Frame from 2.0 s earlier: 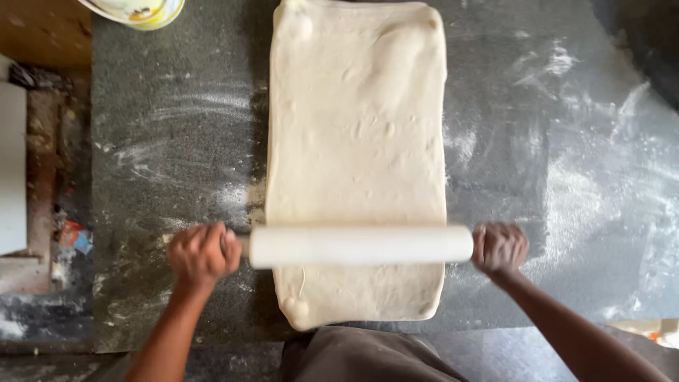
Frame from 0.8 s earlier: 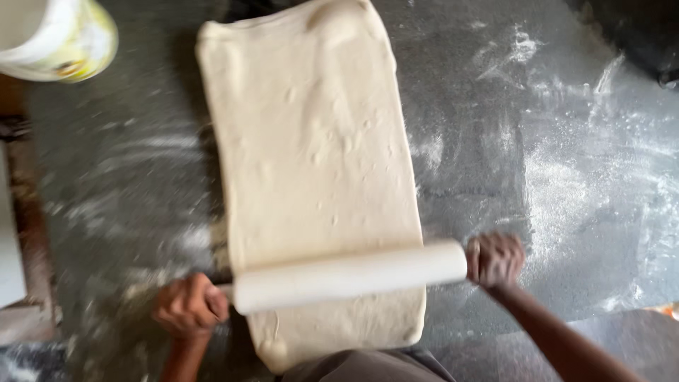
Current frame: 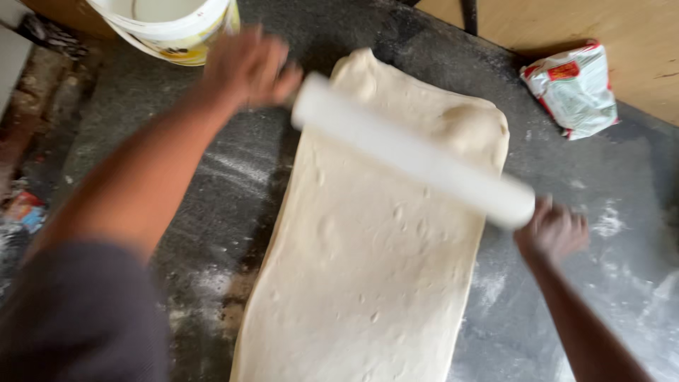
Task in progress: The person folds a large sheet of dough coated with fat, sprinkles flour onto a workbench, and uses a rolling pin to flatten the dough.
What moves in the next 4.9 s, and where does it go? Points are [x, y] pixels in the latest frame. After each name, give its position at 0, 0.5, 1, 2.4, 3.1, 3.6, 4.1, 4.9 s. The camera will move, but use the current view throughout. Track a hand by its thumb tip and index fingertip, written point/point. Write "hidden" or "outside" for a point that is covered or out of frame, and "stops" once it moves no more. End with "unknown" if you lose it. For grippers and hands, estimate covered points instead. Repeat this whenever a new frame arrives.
white rolling pin: [414, 153] [356, 324] [353, 346] [393, 141] [360, 349] [379, 364] [428, 95] outside
left hand: [291, 76]/[265, 74] [218, 284]/[198, 278] [190, 289]/[182, 281] unknown
right hand: [546, 199]/[539, 223] [495, 328]/[496, 345] [506, 348]/[499, 362] [543, 177]/[542, 188] [496, 366]/[492, 381] [523, 351]/[516, 354] [571, 130]/[577, 133] outside

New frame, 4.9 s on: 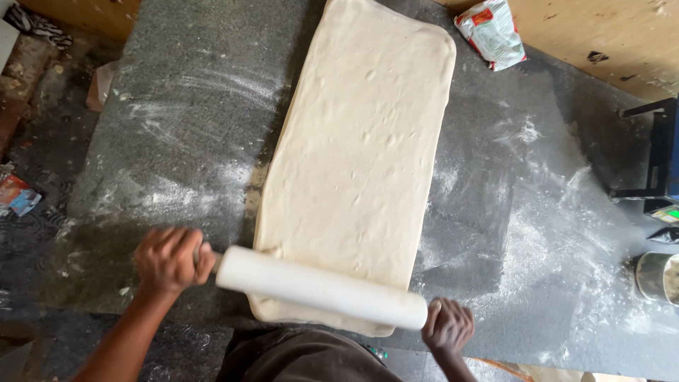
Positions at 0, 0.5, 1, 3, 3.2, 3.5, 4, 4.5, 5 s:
white rolling pin: [321, 290] [380, 48] [377, 88] [383, 98] [381, 138] [344, 285] outside [220, 373] [186, 283]
left hand: [205, 242]/[194, 244] [286, 30]/[281, 23] [272, 62]/[266, 58] unknown
right hand: [438, 295]/[434, 301] [479, 118]/[479, 122] [481, 129]/[481, 141] [465, 111]/[465, 120] [469, 165]/[475, 158] [459, 260]/[457, 261] [430, 283]/[447, 298] outside [612, 348]/[605, 346]

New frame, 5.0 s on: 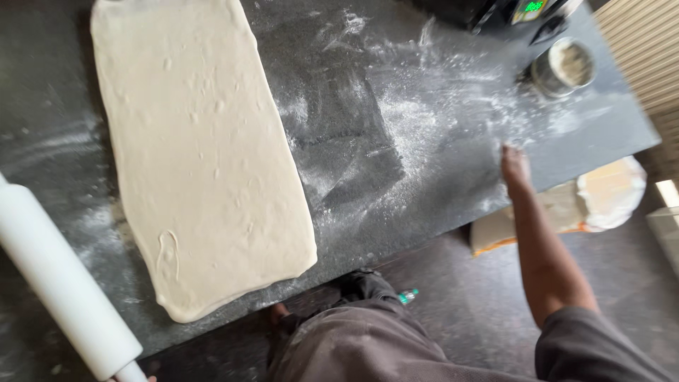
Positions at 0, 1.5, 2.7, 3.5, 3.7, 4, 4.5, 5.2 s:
white rolling pin: [62, 282] outside outside outside outside outside outside [182, 274]
large sheet of dough: [198, 151] [170, 163] [267, 153] [285, 190] [282, 215] [276, 258] [290, 209] [290, 209]
left hand: [143, 332]/[131, 341] [143, 275]/[130, 288] [126, 185]/[97, 192] [84, 169]/[89, 181] [71, 251]/[82, 258] outside outside [55, 327]/[54, 367]
right hand: [499, 143]/[504, 148] [251, 248]/[263, 229] [317, 135]/[322, 114] [146, 98]/[152, 89] [132, 156]/[126, 142] [76, 254]/[33, 220] outside [293, 184]/[319, 209]

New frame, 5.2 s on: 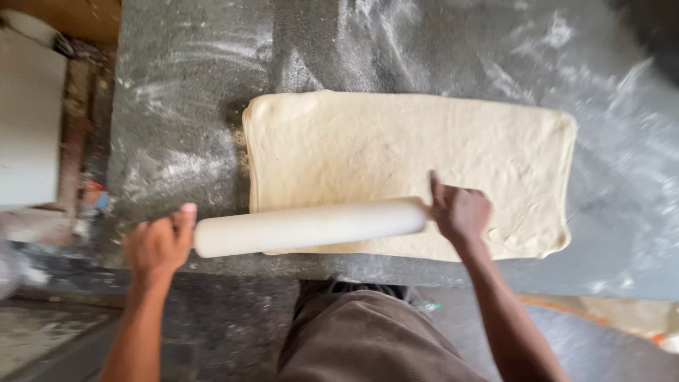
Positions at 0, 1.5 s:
white rolling pin: [311, 227] [378, 162]
left hand: [189, 211]/[177, 238] [268, 132]/[250, 153]
right hand: [431, 177]/[442, 211] [486, 144]/[486, 171]

